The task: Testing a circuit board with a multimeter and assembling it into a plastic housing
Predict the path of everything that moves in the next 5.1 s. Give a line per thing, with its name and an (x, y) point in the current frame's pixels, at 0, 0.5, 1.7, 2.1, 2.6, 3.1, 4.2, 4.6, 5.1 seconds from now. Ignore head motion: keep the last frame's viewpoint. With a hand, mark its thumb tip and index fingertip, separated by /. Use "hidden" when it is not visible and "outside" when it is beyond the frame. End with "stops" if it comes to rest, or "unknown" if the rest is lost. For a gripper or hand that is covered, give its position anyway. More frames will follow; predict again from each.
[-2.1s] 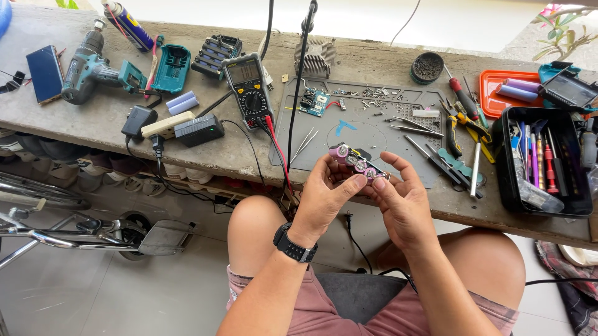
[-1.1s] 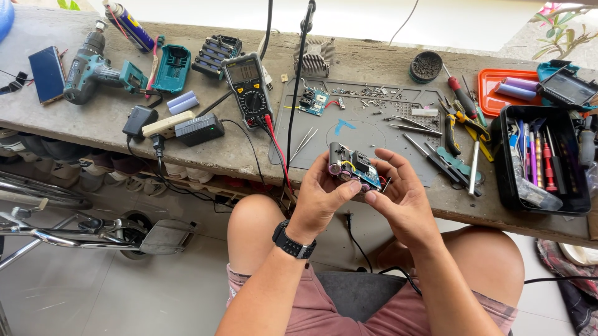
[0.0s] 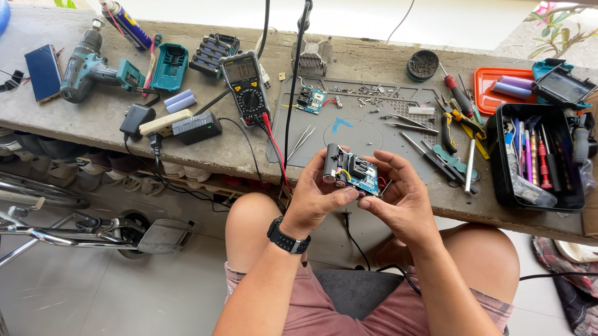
battery pack with blue circuit board: (351, 170) (361, 169) (364, 168) (360, 170) (368, 161) (381, 162) (395, 167) (396, 166) (404, 172)
left hand: (357, 193)/(346, 148) (364, 196)/(355, 151) (354, 177)/(345, 150) (354, 179)/(343, 154) (376, 187)/(340, 151) (392, 196)/(356, 150) (376, 186)/(375, 164) (377, 187)/(374, 165) (388, 216)/(387, 174)
right hand: (362, 203)/(380, 153) (369, 195)/(389, 150) (374, 186)/(390, 151) (373, 187)/(388, 149) (395, 167)/(386, 157) (402, 164)/(399, 149) (419, 166)/(412, 152) (419, 162)/(416, 146) (391, 177)/(399, 147)

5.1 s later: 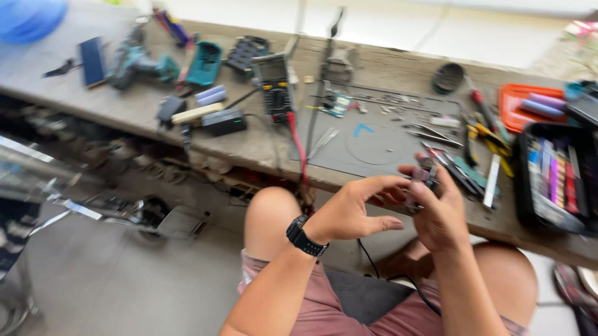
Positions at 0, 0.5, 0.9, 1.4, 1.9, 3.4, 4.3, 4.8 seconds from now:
battery pack with blue circuit board: (423, 182) (394, 181) (400, 182) (398, 180) (398, 180) (431, 179) stops
teal plastic housing shell: (205, 63) (205, 63) (205, 63) (209, 50) (216, 50) (384, 167) stops
left hand: (404, 222)/(406, 181) (209, 109)/(206, 103) (212, 76)/(204, 73) (207, 69)/(214, 79) (213, 78)/(217, 72) (364, 171)/(364, 166) (369, 173)/(367, 168) (369, 173)/(370, 168)
right hand: (409, 185)/(420, 157) (379, 197)/(395, 164) (387, 191)/(402, 161) (384, 194)/(400, 164) (386, 190)/(398, 161) (405, 195)/(432, 167) (400, 197)/(429, 170) (403, 195)/(434, 168)

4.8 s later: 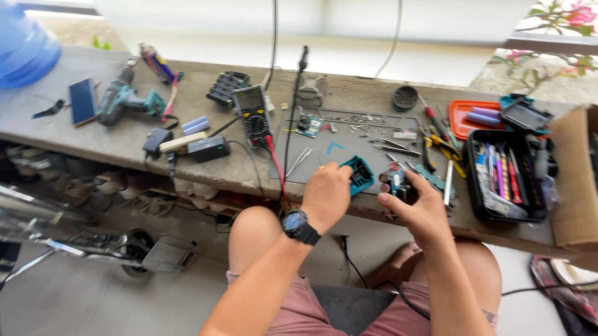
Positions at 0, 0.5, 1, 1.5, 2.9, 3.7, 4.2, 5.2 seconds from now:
battery pack with blue circuit board: (397, 185) (398, 183) (401, 184) (402, 183) (363, 186) (346, 185) (343, 186) (293, 192)
left hand: (346, 184)/(347, 179) (346, 182)/(346, 178) (345, 179)/(346, 171) (344, 167)/(347, 164) (353, 193)/(357, 188) (352, 202)/(349, 174) (347, 205)/(350, 179) (287, 210)/(285, 174)
right hand: (376, 199)/(403, 174) (377, 199)/(402, 172) (379, 196)/(404, 169) (377, 200)/(401, 174) (367, 203)/(380, 174) (374, 200)/(370, 196) (362, 205)/(358, 203) (318, 200)/(314, 183)

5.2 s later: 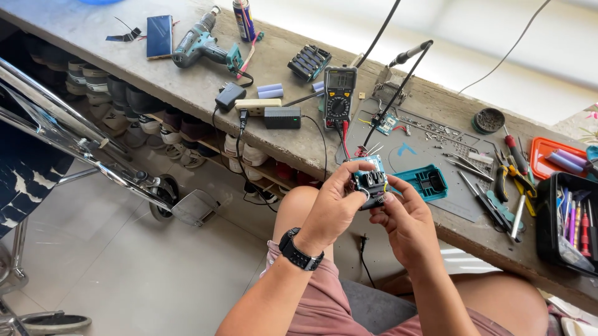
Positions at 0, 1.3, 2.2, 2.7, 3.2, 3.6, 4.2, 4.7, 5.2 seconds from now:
battery pack with blue circuit board: (368, 181) (381, 190) (378, 192) (372, 193) (380, 195) (388, 195) (389, 196) (390, 195) (532, 202)
black holder of battery cells: (308, 63) (314, 59) (293, 46) (261, 18) (295, 19) (310, 28) (291, 45) (324, 34) (596, 80)
left hand: (362, 197)/(373, 162) (315, 75)/(297, 70) (298, 56)/(280, 37) (265, 28)/(247, 18) (298, 33)/(286, 23) (312, 41)/(296, 29) (297, 54)/(280, 44) (327, 56)/(311, 18) (573, 111)/outside
right hand: (388, 196)/(384, 178) (403, 196)/(395, 185) (398, 197)/(391, 186) (392, 198)/(383, 187) (402, 200)/(394, 189) (411, 202)/(403, 192) (411, 201)/(401, 190) (412, 201)/(403, 191) (554, 225)/(548, 209)

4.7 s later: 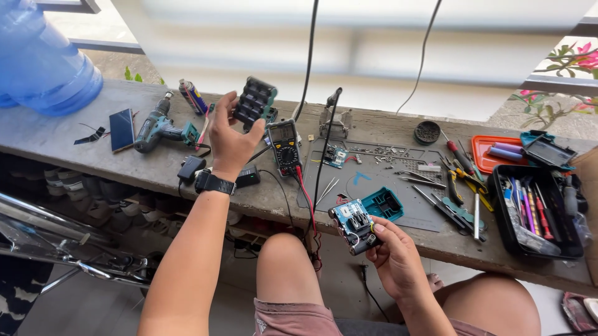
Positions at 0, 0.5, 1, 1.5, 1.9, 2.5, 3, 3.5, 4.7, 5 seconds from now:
battery pack with blue circuit board: (355, 226) (480, 203) (536, 221) (535, 220) (536, 221) (535, 222) (529, 223) (529, 222) (434, 223) (402, 227)
black holder of battery cells: (254, 102) (488, 93) (547, 130) (557, 144) (558, 143) (562, 142) (485, 119) (484, 134) (488, 145) (488, 145)
black plastic battery cover: (548, 152) (548, 152) (548, 152) (548, 152) (548, 152) (567, 151) (485, 125) (482, 139) (481, 151) (481, 151)
left hand: (260, 119)/(237, 94) (469, 122)/(470, 69) (550, 142)/(527, 117) (564, 158)/(537, 128) (563, 157)/(537, 128) (569, 152)/(542, 142) (481, 130)/(476, 102) (490, 147)/(473, 118) (425, 225)/(429, 216) (399, 236)/(401, 214)
right hand: (375, 228)/(366, 219) (506, 220)/(498, 205) (570, 239)/(557, 223) (571, 239)/(558, 222) (570, 239)/(557, 222) (567, 240)/(553, 224) (562, 241)/(548, 225) (562, 241)/(548, 225) (461, 231)/(448, 216) (424, 235)/(413, 220)

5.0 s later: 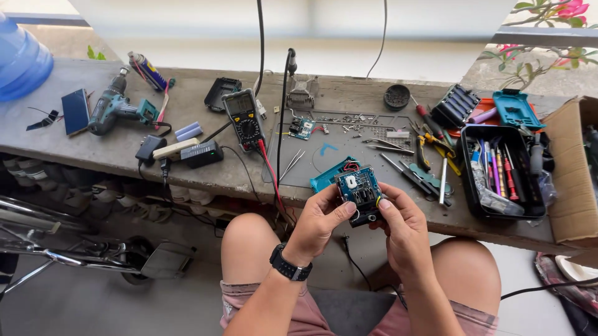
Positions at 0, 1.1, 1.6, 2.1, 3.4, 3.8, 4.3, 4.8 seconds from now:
battery pack with blue circuit board: (361, 195) (350, 197) (346, 195) (347, 195) (352, 206) (352, 207) (350, 206) (361, 216)
left hand: (354, 204)/(359, 182) (342, 207)/(349, 186) (345, 208)/(344, 184) (347, 211)/(346, 186) (335, 205)/(349, 196) (334, 202)/(347, 200) (341, 206)/(350, 199) (353, 215)/(352, 216)
right hand: (383, 202)/(374, 187) (369, 202)/(365, 192) (375, 201)/(363, 190) (361, 207)/(361, 189) (371, 204)/(366, 201) (372, 206)/(366, 202) (379, 198)/(373, 187) (382, 196)/(378, 190)

